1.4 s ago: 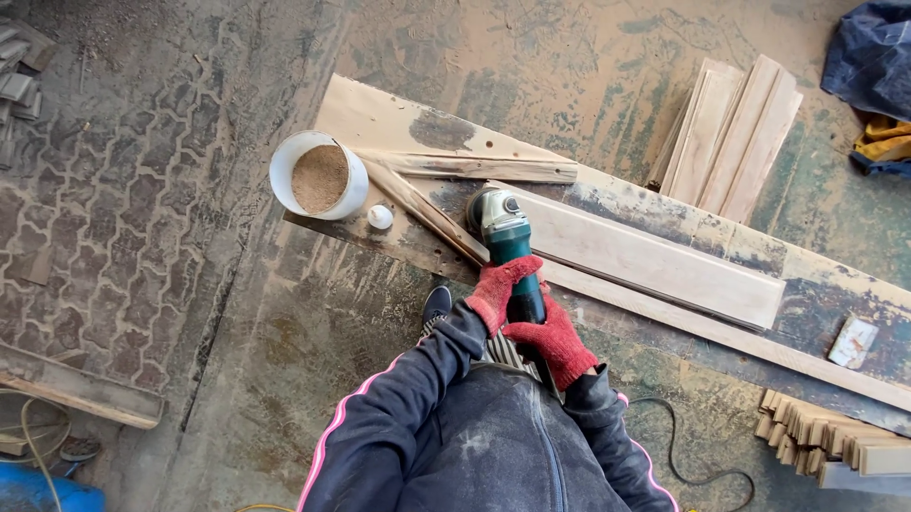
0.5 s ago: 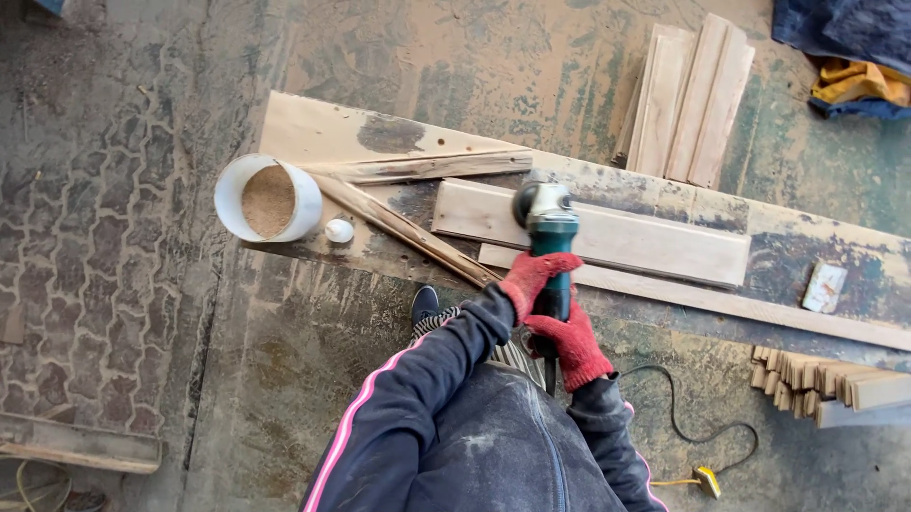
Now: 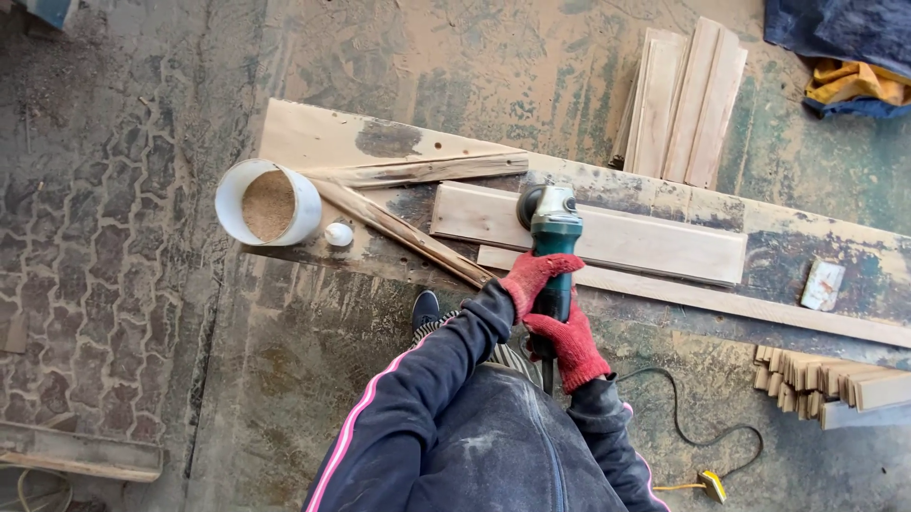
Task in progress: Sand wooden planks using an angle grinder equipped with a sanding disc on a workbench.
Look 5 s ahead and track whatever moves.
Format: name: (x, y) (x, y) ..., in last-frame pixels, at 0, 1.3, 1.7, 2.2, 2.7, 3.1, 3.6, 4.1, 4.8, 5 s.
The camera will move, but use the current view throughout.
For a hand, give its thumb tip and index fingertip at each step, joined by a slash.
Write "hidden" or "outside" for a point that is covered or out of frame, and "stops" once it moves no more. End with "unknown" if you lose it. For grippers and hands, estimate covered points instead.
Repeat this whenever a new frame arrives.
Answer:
teal angle grinder with sanding disc: (554, 243) (593, 261) (525, 260) (549, 257) (580, 262) (522, 258) (524, 259) (566, 256) (546, 253) (614, 266)
left hand: (580, 267)/(564, 260) (619, 283)/(598, 276) (555, 281)/(538, 274) (576, 281)/(561, 273) (614, 282)/(596, 275) (555, 265)/(534, 266) (556, 266)/(541, 262) (594, 274)/(577, 268) (574, 266)/(561, 264) (633, 287)/(615, 279)
right hand: (525, 317)/(543, 311) (567, 341)/(582, 331) (513, 346)/(530, 335) (532, 330)/(545, 323) (569, 332)/(581, 325) (531, 333)/(543, 321) (530, 333)/(541, 323) (556, 328)/(568, 322) (541, 324)/(554, 314) (584, 334)/(595, 328)

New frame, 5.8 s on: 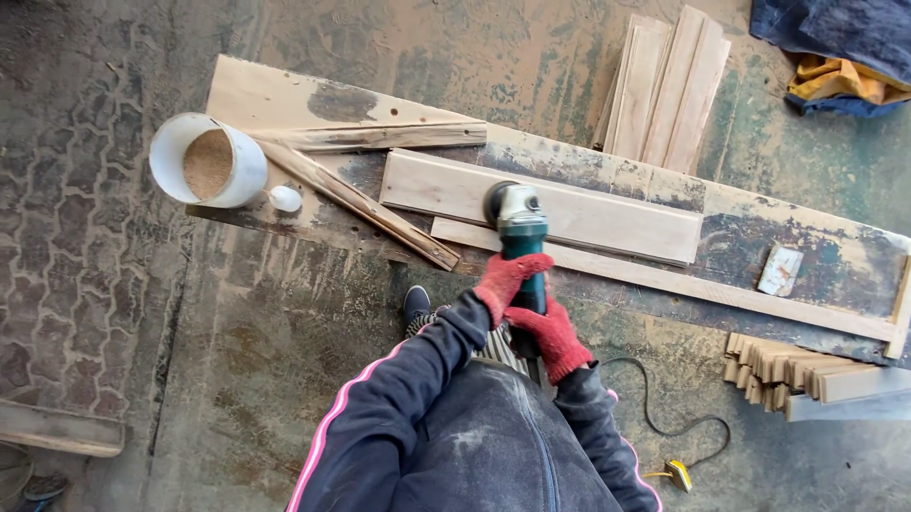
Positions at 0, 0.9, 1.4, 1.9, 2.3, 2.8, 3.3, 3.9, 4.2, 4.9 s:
teal angle grinder with sanding disc: (522, 243) (540, 249) (486, 237) (594, 247) (570, 249) (565, 252) (544, 240) (629, 252) (595, 247) (650, 255)
left hand: (554, 265)/(538, 259) (567, 270)/(551, 265) (523, 248)/(508, 246) (614, 271)/(595, 261) (596, 268)/(578, 262) (597, 273)/(578, 267) (578, 261)/(558, 253) (656, 277)/(632, 266) (624, 271)/(603, 261) (674, 285)/(650, 272)
right hand: (508, 313)/(522, 310) (516, 319)/(532, 316) (484, 310)/(502, 302) (558, 310)/(570, 311) (553, 319)/(565, 316) (553, 321)/(565, 319) (536, 315)/(550, 308) (593, 314)/(602, 313) (574, 318)/(584, 315) (614, 320)/(622, 320)

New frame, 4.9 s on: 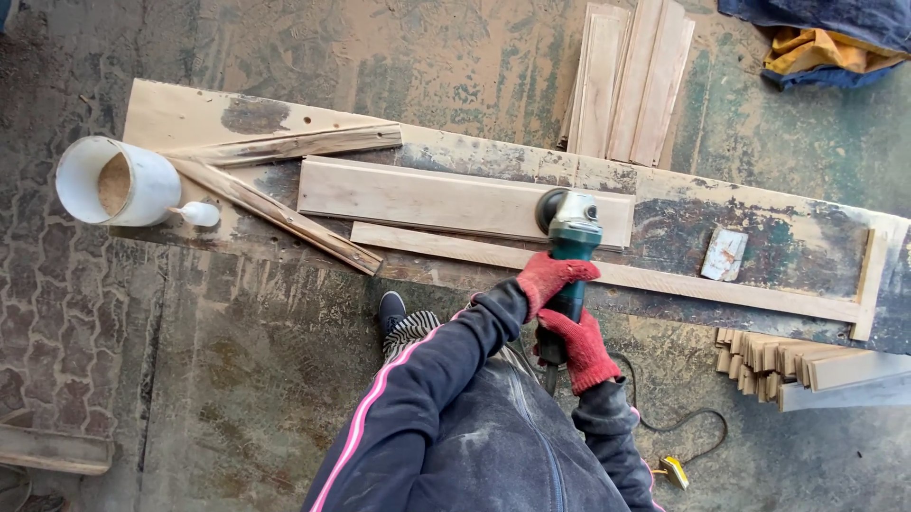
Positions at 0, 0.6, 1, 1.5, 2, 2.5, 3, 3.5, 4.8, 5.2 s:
teal angle grinder with sanding disc: (572, 247) (493, 239) (359, 229) (401, 228) (385, 213) (381, 214) (336, 215) (353, 211) (375, 211) (341, 219)
left hand: (594, 276)/(579, 264) (519, 263)/(507, 254) (381, 250)/(379, 243) (419, 249)/(417, 243) (408, 233)/(407, 230) (402, 230)/(401, 228) (370, 229)/(367, 229) (384, 227)/(381, 225) (401, 230)/(398, 229) (377, 235)/(371, 231)
right hand: (535, 315)/(550, 314) (466, 312)/(483, 309) (337, 301)/(363, 297) (370, 297)/(390, 297) (351, 286)/(378, 282) (354, 284)/(381, 279) (329, 286)/(354, 272) (330, 281)/(359, 271) (343, 282)/(370, 273) (324, 288)/(353, 274)

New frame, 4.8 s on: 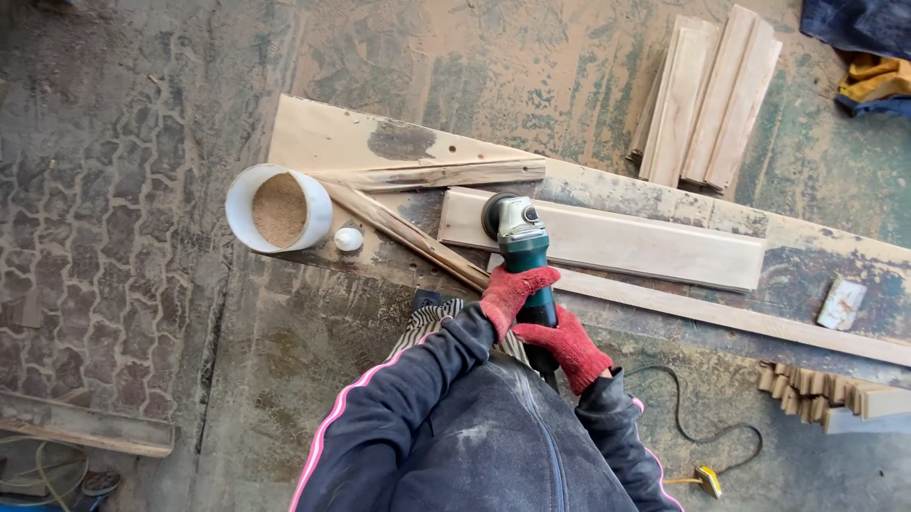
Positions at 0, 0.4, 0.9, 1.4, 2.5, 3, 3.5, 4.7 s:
teal angle grinder with sanding disc: (525, 255) (484, 258) (589, 275) (489, 256) (575, 270) (554, 282) (490, 282) (534, 271)
left hand: (553, 277)/(533, 268) (519, 277)/(498, 265) (615, 306)/(598, 290) (517, 274)/(500, 264) (599, 298)/(584, 285) (586, 315)/(570, 301) (519, 301)/(512, 286) (554, 300)/(548, 285)
right hand: (506, 335)/(523, 322) (486, 340)/(501, 319) (551, 348)/(563, 345) (471, 335)/(491, 324) (537, 339)/(552, 339) (523, 360)/(540, 350) (479, 360)/(499, 345) (513, 351)/(528, 343)

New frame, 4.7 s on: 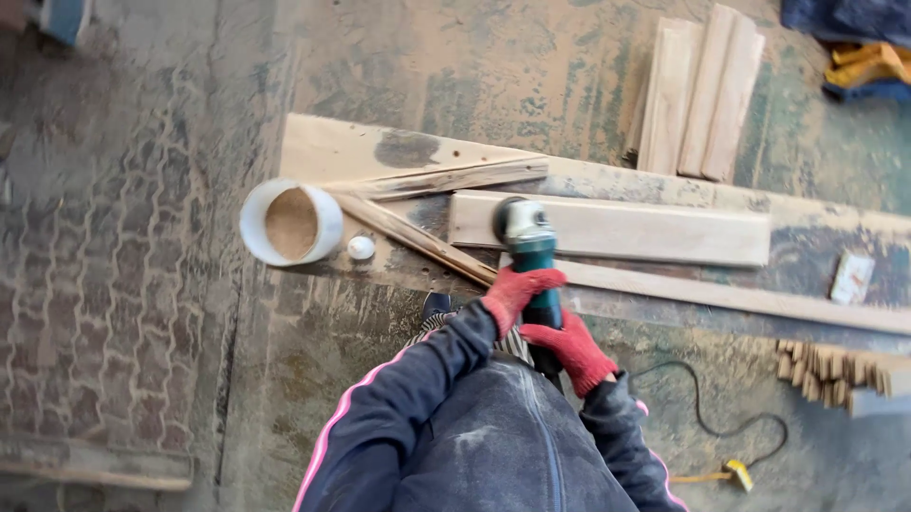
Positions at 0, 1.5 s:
wide pale wooden plank: (609, 229) (630, 211)
left hand: (555, 283)/(548, 270) (556, 250)/(532, 252)
right hand: (518, 335)/(533, 327) (535, 309)/(545, 298)

